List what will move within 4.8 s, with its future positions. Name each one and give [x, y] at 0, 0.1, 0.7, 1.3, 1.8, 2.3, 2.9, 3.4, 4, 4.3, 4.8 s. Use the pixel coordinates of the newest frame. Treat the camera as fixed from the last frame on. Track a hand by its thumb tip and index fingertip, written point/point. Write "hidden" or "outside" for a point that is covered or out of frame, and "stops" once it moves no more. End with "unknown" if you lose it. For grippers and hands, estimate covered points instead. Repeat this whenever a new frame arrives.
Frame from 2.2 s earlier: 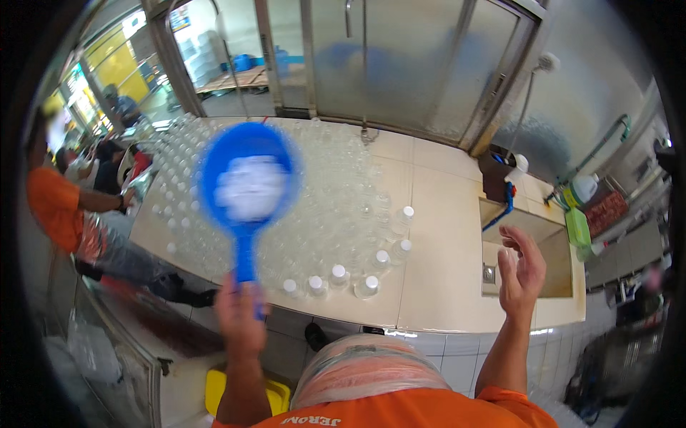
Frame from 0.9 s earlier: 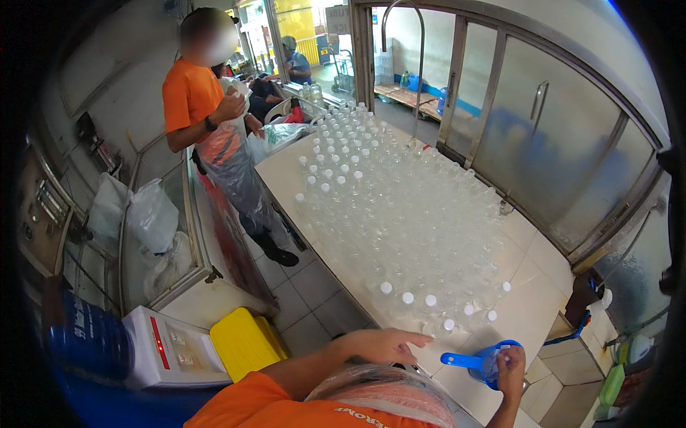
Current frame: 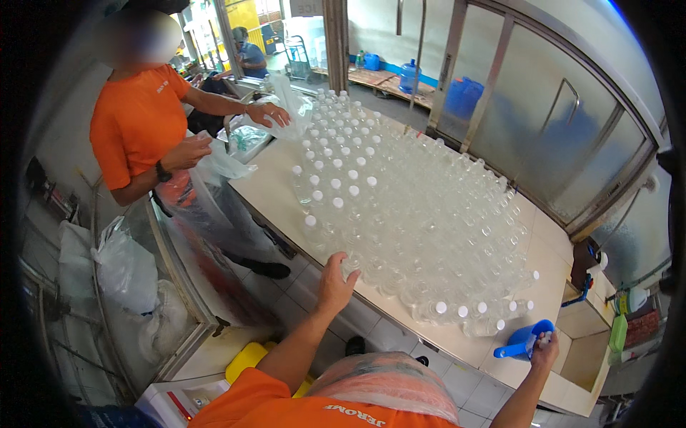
clear plastic water bottle: [349, 269] [350, 271] [400, 316] [397, 321] [397, 311] [398, 313] [394, 312] [396, 315] [394, 314] [388, 324] [375, 321]
white bottle caps: [544, 338] [547, 339] [418, 316] hidden hidden hidden hidden hidden hidden hidden hidden
left hand: [357, 273]/[344, 254] [358, 279]/[346, 259] [397, 325]/[399, 301] [402, 330]/[410, 307] [401, 323]/[406, 298] [401, 324]/[406, 297] [387, 320]/[393, 298] [384, 323]/[393, 300] [394, 319]/[397, 298] [366, 303]/[389, 319] [360, 324]/[357, 311]
right hand: [556, 330]/[551, 330] [560, 332]/[553, 332] [422, 325]/[420, 313] [407, 316]/[409, 310] [412, 317]/[405, 309] [407, 313]/[409, 308] [578, 321]/[574, 322] [449, 329]/[452, 316] [405, 316]/[410, 308] [418, 330]/[423, 312] [414, 303]/[416, 326]

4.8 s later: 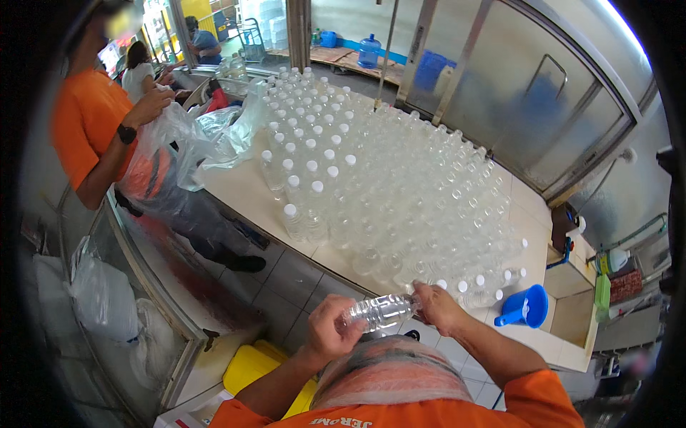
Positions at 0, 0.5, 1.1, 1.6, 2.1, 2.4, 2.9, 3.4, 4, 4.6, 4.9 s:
clear plastic water bottle: [381, 311] [333, 265] [350, 245] stops
clear plastic water bottle: hidden hidden hidden [322, 224] [435, 310] [473, 317] [457, 320] [460, 321] [538, 319] [531, 311] [507, 318]
left hand: [363, 316]/[357, 303] [343, 273]/[327, 252] [310, 238]/[284, 219] [311, 223]/[297, 212] [379, 306]/[374, 289] [433, 324]/[435, 304] [432, 326]/[437, 301] [432, 324]/[438, 302] [440, 299]/[450, 310] [471, 320]/[471, 300] [453, 302]/[455, 307]
right hand: [414, 285]/[418, 307] [334, 271]/[348, 261] [525, 305]/[526, 299] [520, 302]/[518, 293] [509, 307]/[514, 299] [448, 323]/[441, 311] [442, 326]/[437, 317] [438, 322]/[441, 310] [505, 324]/[510, 318] [506, 299]/[504, 315] [515, 300]/[509, 313]

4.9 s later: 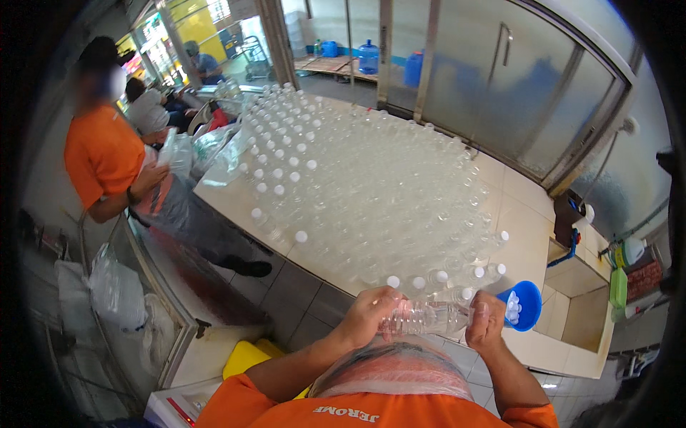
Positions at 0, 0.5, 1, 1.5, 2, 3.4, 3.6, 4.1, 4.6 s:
clear plastic water bottle: [424, 318] [365, 310] [269, 228] [274, 213] stops
clear plastic water bottle: hidden hidden hidden hidden [321, 251] [403, 317] stops
left hand: [397, 299]/[406, 305] [370, 327]/[366, 295] [291, 247]/[267, 233] [283, 240]/[263, 228] [329, 257]/[321, 242] [407, 322]/[409, 303] [411, 321]/[416, 298] [412, 320]/[418, 298] [407, 323]/[414, 303]
right hand: [474, 300]/[473, 315] [451, 313]/[460, 297] [525, 308]/[531, 299] [515, 302]/[513, 300] [523, 298]/[525, 295] [417, 325]/[408, 313] [422, 320]/[412, 311] [416, 315]/[417, 305] [417, 318]/[423, 309]

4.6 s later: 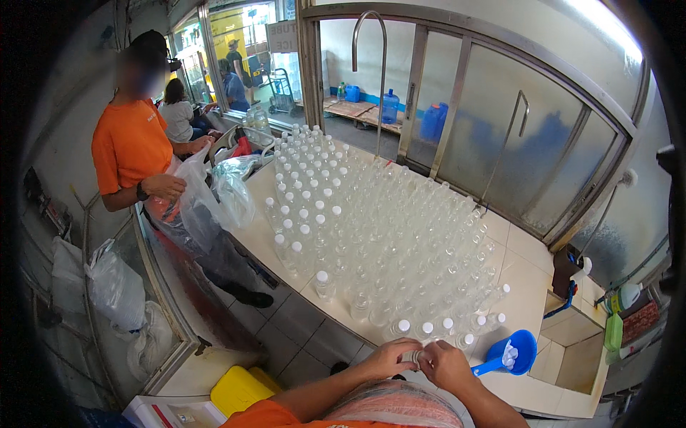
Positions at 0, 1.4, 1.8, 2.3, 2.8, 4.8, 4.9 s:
clear plastic water bottle: [415, 356] [376, 342] [301, 272] [312, 270] stops
clear plastic water bottle: hidden hidden hidden [346, 305] [364, 351] [435, 368] [435, 366]
left hand: [410, 364]/[419, 346] [374, 354]/[369, 329] [307, 284]/[291, 269] [349, 308]/[344, 289] [374, 355]/[371, 337] [415, 341]/[430, 353] [414, 345]/[425, 357]
right hand: [422, 358]/[429, 350] [461, 345]/[470, 337] [517, 352]/[522, 346] [509, 351]/[510, 348] [520, 347]/[518, 347] [469, 366]/[482, 359] [475, 359]/[482, 360]

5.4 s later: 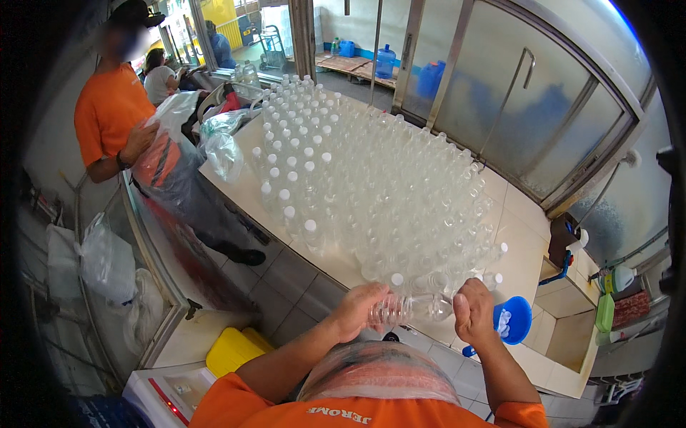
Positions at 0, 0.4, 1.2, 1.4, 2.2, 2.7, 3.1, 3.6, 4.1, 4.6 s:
clear plastic water bottle: [413, 309] [388, 309] [353, 256] stops
clear plastic water bottle: hidden hidden hidden [308, 209] [304, 190] [405, 325] [432, 328] [428, 331] [436, 324] [447, 310]
white bottle cap: hidden hidden hidden hidden [518, 316] [484, 320] hidden hidden hidden hidden
left hand: [390, 301]/[393, 299] [374, 322]/[372, 292] [344, 265]/[330, 245] [315, 217]/[306, 200] [306, 193]/[297, 175] [409, 329]/[415, 312] [430, 337]/[437, 315] [426, 341]/[439, 317] [434, 325]/[441, 306] [435, 304]/[424, 294]
right hand: [458, 293]/[460, 306] [428, 290]/[433, 310] [507, 317]/[511, 310] [500, 315]/[500, 311] [518, 316]/[519, 310] [478, 321]/[482, 311] [440, 336]/[438, 325] [436, 337]/[432, 326] [450, 329]/[453, 316] [485, 300]/[489, 312]

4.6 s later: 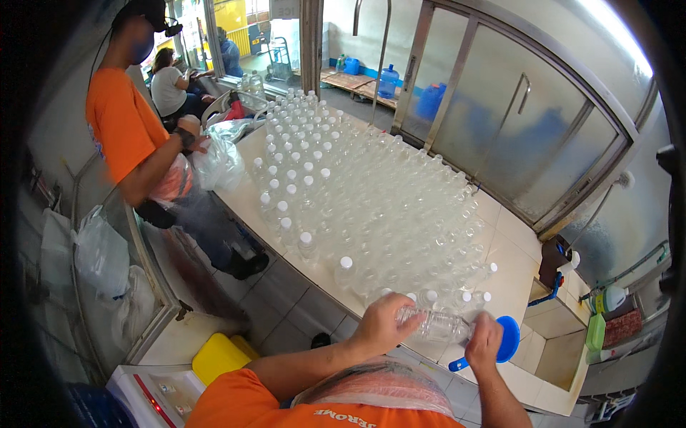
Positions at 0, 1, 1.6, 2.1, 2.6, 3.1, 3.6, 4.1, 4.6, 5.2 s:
clear plastic water bottle: [435, 325] [294, 199] [308, 220] stops
clear plastic water bottle: [381, 292] [379, 281] [376, 281] [376, 279] [378, 276] [392, 316] [401, 322] [357, 287] [367, 277] [367, 277]
left hand: [423, 318]/[413, 309] [307, 210]/[293, 185] [306, 224]/[303, 210] [297, 250]/[294, 241] [323, 276]/[328, 271] [355, 297]/[376, 301] [370, 315]/[374, 312] [348, 306]/[338, 285] [342, 288]/[341, 284] [309, 206]/[301, 198]
right hand: [472, 316]/[476, 329] [373, 276]/[376, 266] [379, 281]/[373, 276] [367, 276]/[377, 271] [393, 279]/[392, 266] [430, 322]/[439, 308] [433, 312]/[441, 322] [351, 291]/[364, 284] [506, 320]/[509, 316] [489, 337]/[487, 334]

